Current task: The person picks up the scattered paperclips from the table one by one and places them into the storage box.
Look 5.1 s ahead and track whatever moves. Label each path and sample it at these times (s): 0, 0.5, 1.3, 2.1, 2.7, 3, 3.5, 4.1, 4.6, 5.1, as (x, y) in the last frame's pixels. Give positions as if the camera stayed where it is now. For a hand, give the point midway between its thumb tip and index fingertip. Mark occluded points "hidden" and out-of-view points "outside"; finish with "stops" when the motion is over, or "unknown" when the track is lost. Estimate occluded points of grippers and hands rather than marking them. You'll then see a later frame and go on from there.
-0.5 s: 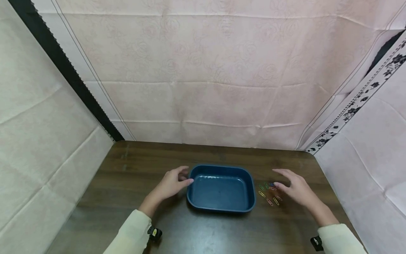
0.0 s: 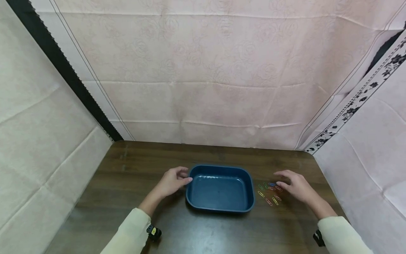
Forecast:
blue paperclip: (271, 184) (271, 184) (271, 184) (271, 184) (271, 184) (270, 184) (270, 183) (267, 181) (263, 177) (252, 173)
right hand: (275, 178) (274, 180) (272, 181) (270, 184) (271, 184) (270, 184) (269, 184) (266, 180) (262, 177) (252, 173)

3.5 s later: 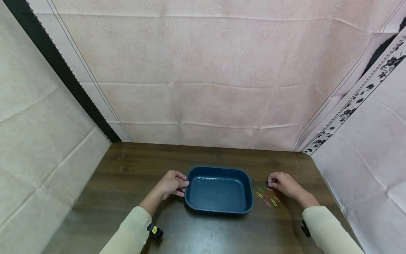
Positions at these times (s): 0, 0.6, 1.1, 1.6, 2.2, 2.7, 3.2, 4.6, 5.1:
blue paperclip: (268, 184) (265, 182) (261, 178) (251, 174) (235, 177) (222, 182) (211, 188) (199, 198) (199, 198)
right hand: (268, 185) (265, 181) (260, 178) (251, 174) (235, 177) (221, 182) (211, 188) (197, 198) (196, 199)

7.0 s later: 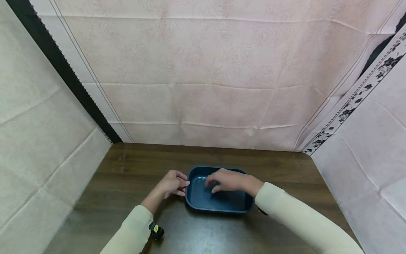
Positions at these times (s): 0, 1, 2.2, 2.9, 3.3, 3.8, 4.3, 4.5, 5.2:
right hand: (207, 189) (223, 181) (254, 175) (268, 179) (272, 183) (275, 187) stops

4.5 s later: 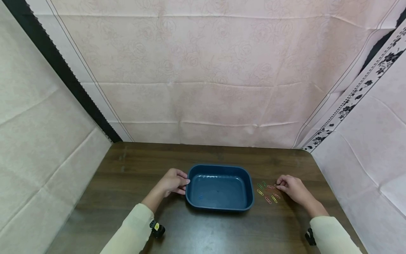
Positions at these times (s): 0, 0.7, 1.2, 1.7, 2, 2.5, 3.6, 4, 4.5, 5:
pink paperclip: (277, 186) (277, 187) (277, 186) (276, 187) (276, 187) (275, 186) (261, 178) (255, 177) (244, 180) (233, 184)
right hand: (275, 187) (276, 187) (276, 187) (276, 187) (276, 188) (275, 186) (260, 178) (255, 178) (244, 180) (234, 184)

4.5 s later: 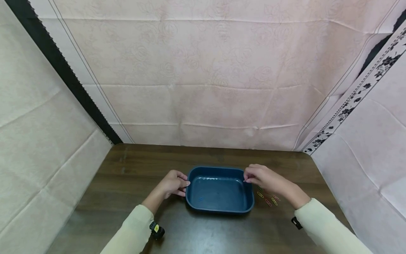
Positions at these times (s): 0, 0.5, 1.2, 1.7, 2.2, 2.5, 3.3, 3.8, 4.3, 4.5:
pink paperclip: (244, 181) (233, 185) (220, 192) (215, 195) (214, 199) stops
right hand: (245, 182) (234, 186) (220, 193) (214, 195) (212, 199) (211, 201) (210, 202) (210, 202) (214, 195) (217, 194)

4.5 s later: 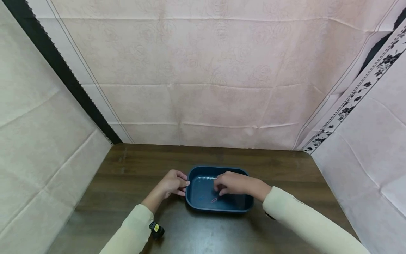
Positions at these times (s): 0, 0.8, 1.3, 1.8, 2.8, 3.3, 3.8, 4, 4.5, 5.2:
right hand: (216, 193) (227, 186) (242, 178) (253, 177) (272, 184) (273, 189) (273, 191) stops

